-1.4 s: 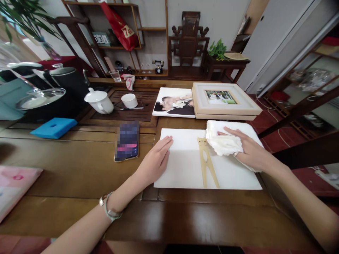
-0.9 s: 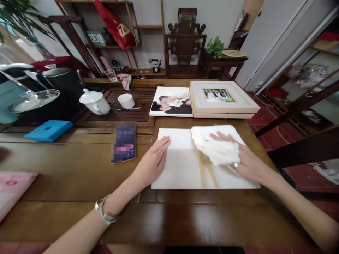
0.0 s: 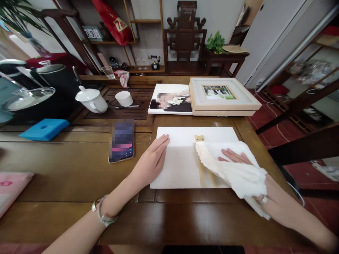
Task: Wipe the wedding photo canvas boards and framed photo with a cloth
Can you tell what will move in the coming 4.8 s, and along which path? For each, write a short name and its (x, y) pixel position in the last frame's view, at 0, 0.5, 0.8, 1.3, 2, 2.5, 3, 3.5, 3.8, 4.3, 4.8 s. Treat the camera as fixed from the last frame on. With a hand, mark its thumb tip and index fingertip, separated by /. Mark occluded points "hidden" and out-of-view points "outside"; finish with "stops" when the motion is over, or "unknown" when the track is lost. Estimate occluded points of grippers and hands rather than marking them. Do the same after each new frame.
white cloth: (233, 171) (219, 140) (227, 173) (220, 147) (219, 158) (207, 139) (181, 132) (185, 131) (197, 136) (207, 161) (189, 190)
dark bridal photo canvas with white back: (200, 157) (200, 157) (200, 157) (200, 157) (200, 157) (200, 157) (200, 157) (200, 157) (200, 157) (200, 157) (206, 160)
left hand: (166, 151)/(174, 140) (165, 151)/(173, 140) (165, 151)/(173, 140) (166, 151)/(174, 140) (166, 150)/(173, 140) (165, 150)/(173, 140) (166, 151)/(174, 141) (165, 151)/(174, 140) (164, 150)/(171, 140) (156, 144)/(158, 132) (149, 132)/(155, 128)
right hand: (241, 183)/(224, 161) (226, 145)/(213, 130) (237, 192)/(218, 170) (227, 168)/(206, 146) (224, 181)/(201, 153) (205, 147)/(188, 138) (175, 136)/(174, 136) (183, 134)/(182, 136) (190, 155)/(184, 143) (210, 173)/(193, 161) (209, 207)/(179, 187)

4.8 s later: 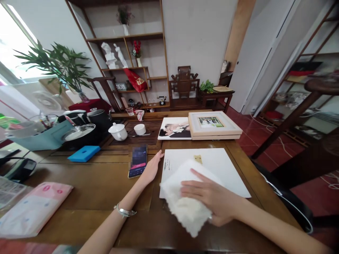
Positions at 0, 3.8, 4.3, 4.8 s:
white cloth: (191, 198) (245, 197) stops
dark bridal photo canvas with white back: (200, 169) hidden hidden (166, 136)
white couple portrait canvas: (175, 128) (174, 112) (176, 111) (175, 120)
right hand: (206, 209)/(182, 192) (179, 123)/(176, 115) (179, 122)/(177, 114) (174, 131)/(168, 125)

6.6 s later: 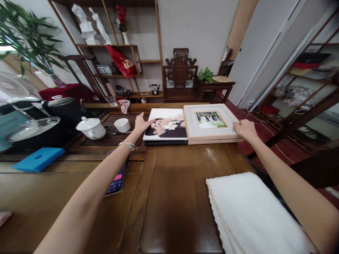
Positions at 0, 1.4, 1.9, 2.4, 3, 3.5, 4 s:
white cloth: (252, 213) (252, 213) (250, 179) (229, 162) (216, 170) stops
framed garden wedding photo: (211, 120) (180, 163) (165, 241) (188, 216) (188, 205) (184, 203) (184, 203)
left hand: (153, 114)/(152, 113) (132, 174)/(137, 158) (107, 246)/(118, 209) (148, 217)/(152, 193) (157, 186)/(158, 165) (154, 199)/(164, 183) (155, 204)/(167, 186)
right hand: (234, 123)/(237, 126) (246, 177)/(231, 166) (272, 209)/(260, 185) (248, 158)/(233, 158) (229, 190)/(211, 178) (218, 198)/(201, 180) (220, 194)/(200, 175)

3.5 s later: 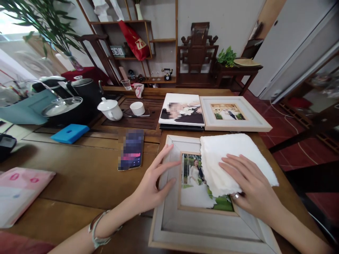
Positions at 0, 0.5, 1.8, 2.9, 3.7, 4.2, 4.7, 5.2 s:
white cloth: (233, 162) (231, 161) (220, 211) (209, 151) (231, 214) (213, 146) (215, 185) (232, 198)
left hand: (172, 177)/(184, 164) (173, 181)/(186, 167) (169, 175)/(183, 159) (174, 178)/(184, 163) (173, 175)/(183, 160) (171, 165)/(184, 154) stops
right hand: (236, 185)/(220, 166) (239, 182)/(219, 161) (220, 234)/(200, 219) (213, 170)/(197, 155) (257, 244)/(212, 216) (223, 164)/(204, 149) (233, 212)/(202, 190) (248, 227)/(220, 203)

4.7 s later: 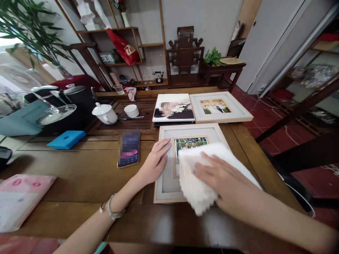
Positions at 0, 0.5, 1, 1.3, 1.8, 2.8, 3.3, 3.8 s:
white cloth: (209, 173) (222, 181) (214, 144) (208, 185) (193, 177) (187, 179) (187, 198) (192, 129)
right hand: (220, 188)/(195, 174) (232, 196)/(210, 182) (210, 157)/(205, 148) (213, 203)/(195, 180) (196, 196)/(181, 175) (185, 189)/(179, 188) (181, 210)/(176, 208) (196, 138)/(184, 131)

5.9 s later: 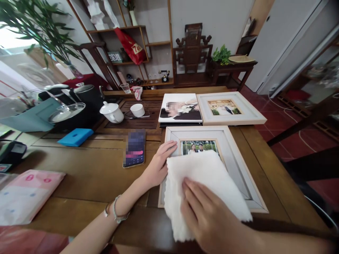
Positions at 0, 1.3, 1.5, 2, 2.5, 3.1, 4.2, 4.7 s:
white cloth: (201, 190) (218, 152) (219, 137) (230, 195) (213, 137) (211, 155) (180, 134) (212, 141)
right hand: (191, 203)/(183, 191) (222, 167)/(205, 150) (225, 150)/(210, 136) (242, 218)/(214, 195) (215, 153)/(206, 142) (203, 177)/(198, 160) (181, 144)/(173, 140) (209, 156)/(201, 151)

